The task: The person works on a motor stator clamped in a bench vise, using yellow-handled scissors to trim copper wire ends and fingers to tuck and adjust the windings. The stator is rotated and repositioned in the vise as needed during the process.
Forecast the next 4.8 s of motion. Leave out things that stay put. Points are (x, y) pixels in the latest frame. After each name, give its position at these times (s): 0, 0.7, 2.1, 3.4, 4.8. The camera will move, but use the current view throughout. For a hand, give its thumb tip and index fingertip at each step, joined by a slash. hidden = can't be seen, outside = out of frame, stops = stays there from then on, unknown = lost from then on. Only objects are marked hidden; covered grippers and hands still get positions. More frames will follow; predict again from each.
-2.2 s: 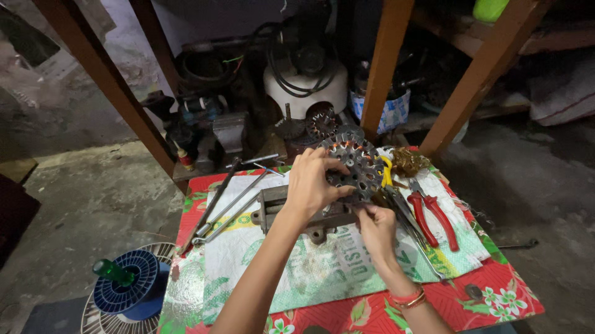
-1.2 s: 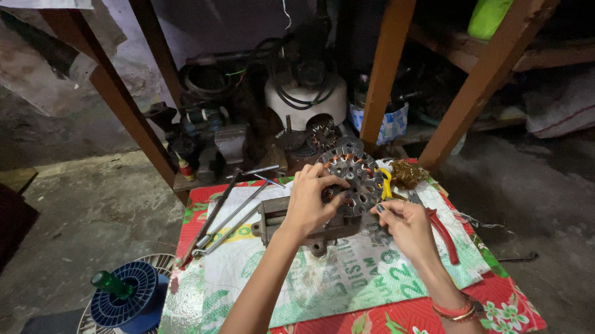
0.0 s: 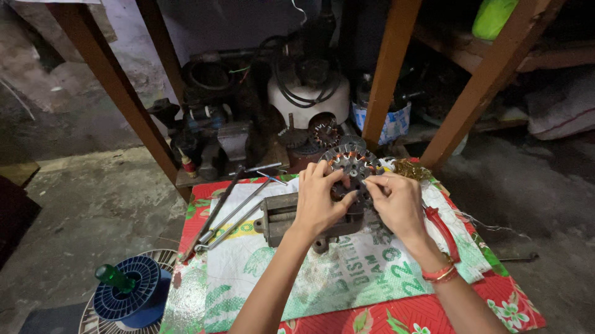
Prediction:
thin copper wire: (363, 182) (352, 194) (381, 206) (358, 207) (373, 207)
left hand: (354, 197)/(344, 186) (351, 189)/(346, 183) (353, 201)/(341, 188) (355, 199)/(343, 186) (322, 187)/(318, 158)
right hand: (369, 183)/(369, 177) (364, 208)/(354, 196) (387, 212)/(384, 206) (362, 220)/(359, 209) (381, 210)/(377, 207)

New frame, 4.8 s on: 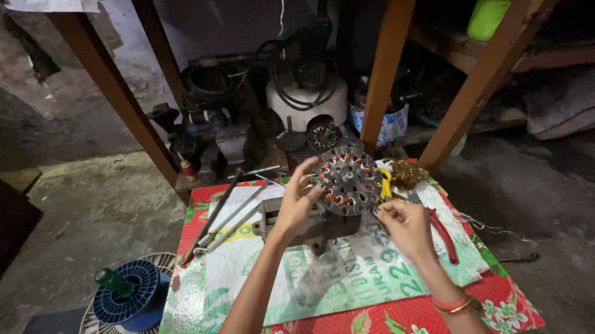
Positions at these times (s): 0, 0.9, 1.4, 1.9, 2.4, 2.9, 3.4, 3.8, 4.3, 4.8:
thin copper wire: (373, 209) (355, 195) (354, 205) (359, 217) (361, 216) (365, 212) (365, 204) (356, 188) (347, 208) (352, 223)
left hand: (321, 189)/(316, 160) (317, 182)/(305, 163) (347, 233)/(350, 221) (351, 223)/(355, 220) (324, 202)/(312, 190) (318, 191)/(314, 170) (333, 196)/(307, 162) (328, 197)/(312, 165) (350, 202)/(324, 146) (351, 205)/(326, 148)
right hand: (380, 212)/(377, 209) (364, 203)/(354, 192) (359, 220)/(357, 204) (361, 231)/(359, 224) (364, 224)/(364, 216) (374, 216)/(368, 212) (380, 211)/(368, 207) (371, 199)/(357, 190) (356, 223)/(351, 207) (358, 240)/(352, 226)

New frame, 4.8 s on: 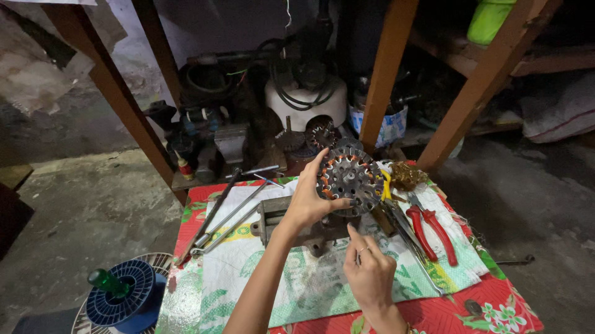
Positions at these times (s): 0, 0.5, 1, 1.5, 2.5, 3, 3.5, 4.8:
thin copper wire: (350, 224) (344, 219) (370, 214) (362, 212) (351, 198) (347, 209) (353, 223) (366, 211)
right hand: (355, 241)/(350, 227) (353, 233)/(346, 220) (372, 221)/(372, 216) (375, 222)/(364, 214) (354, 212)/(349, 198) (347, 220)/(345, 212) (360, 240)/(355, 229) (383, 217)/(369, 212)

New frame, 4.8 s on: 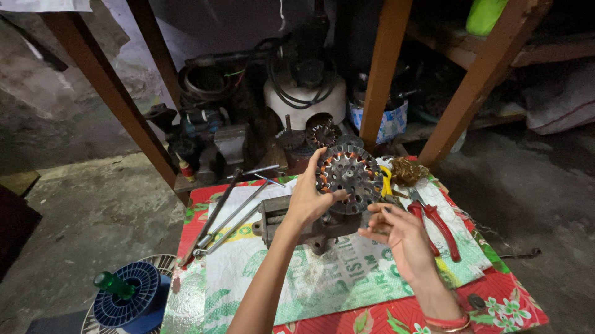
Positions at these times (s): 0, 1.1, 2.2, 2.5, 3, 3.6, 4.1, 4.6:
thin copper wire: (368, 208) (346, 196) (345, 223) (353, 215) (374, 219) (377, 214) (376, 214) (373, 220)
left hand: (346, 196)/(325, 147) (341, 188)/(325, 149) (349, 203)/(323, 148) (349, 204)/(324, 148) (350, 201)/(324, 145) (217, 283)/(216, 269) (173, 282)/(176, 279) (226, 223)/(228, 223)
right hand: (386, 213)/(372, 209) (353, 212)/(345, 197) (351, 223)/(344, 227) (358, 214)/(354, 219) (389, 219)/(383, 225) (387, 215)/(380, 218) (383, 218)/(376, 220) (382, 221)/(374, 222)

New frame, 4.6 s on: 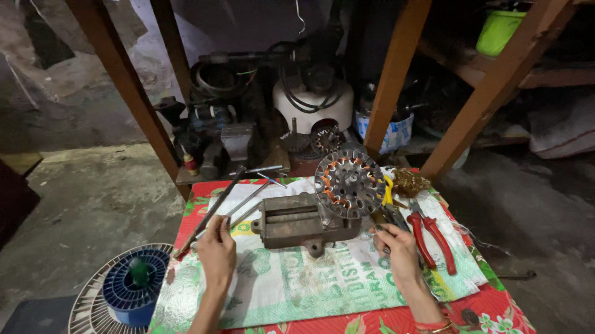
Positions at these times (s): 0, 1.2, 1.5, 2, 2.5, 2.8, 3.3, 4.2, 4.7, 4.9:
thin copper wire: (370, 229) (373, 231) (372, 229) (333, 247) (326, 256) (350, 242) (354, 239) (362, 233) (303, 253) (340, 238)
left hand: (224, 220)/(226, 221) (102, 189)/(93, 193) (66, 126)/(63, 131) (320, 255)/(318, 246) (308, 254)/(309, 238) (295, 262)/(294, 237) (277, 222)/(273, 218) (223, 251)/(223, 249) (289, 257)/(286, 254) (247, 257)/(245, 254)
right hand: (380, 232)/(371, 232) (383, 233)/(377, 229) (382, 234)/(377, 229) (335, 269)/(330, 256) (331, 276)/(320, 268) (367, 248)/(358, 250) (365, 249)/(371, 241) (376, 230)/(371, 225) (318, 254)/(310, 249) (353, 239)/(345, 235)

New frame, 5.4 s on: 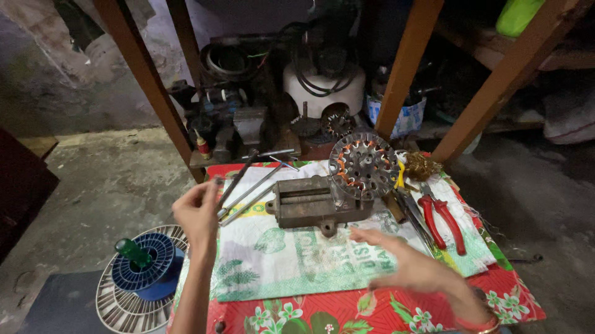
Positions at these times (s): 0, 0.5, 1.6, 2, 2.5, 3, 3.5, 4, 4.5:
thin copper wire: (351, 228) (357, 207) (373, 202) (376, 198) (378, 199) (379, 198) (370, 182) (361, 187) (360, 187)
left hand: (214, 184)/(215, 185) (249, 232)/(279, 167) (358, 193)/(370, 163) (358, 191)/(369, 163) (361, 191)/(369, 162) (358, 191)/(369, 163) (360, 190)/(369, 162) (365, 181)/(369, 162) (365, 183)/(372, 159)
right hand: (370, 287)/(354, 231) (364, 211)/(355, 209) (381, 206)/(373, 205) (384, 202)/(377, 197) (385, 204)/(382, 201) (387, 206)/(381, 201) (376, 187)/(371, 178) (363, 205)/(365, 189) (365, 207)/(365, 189)

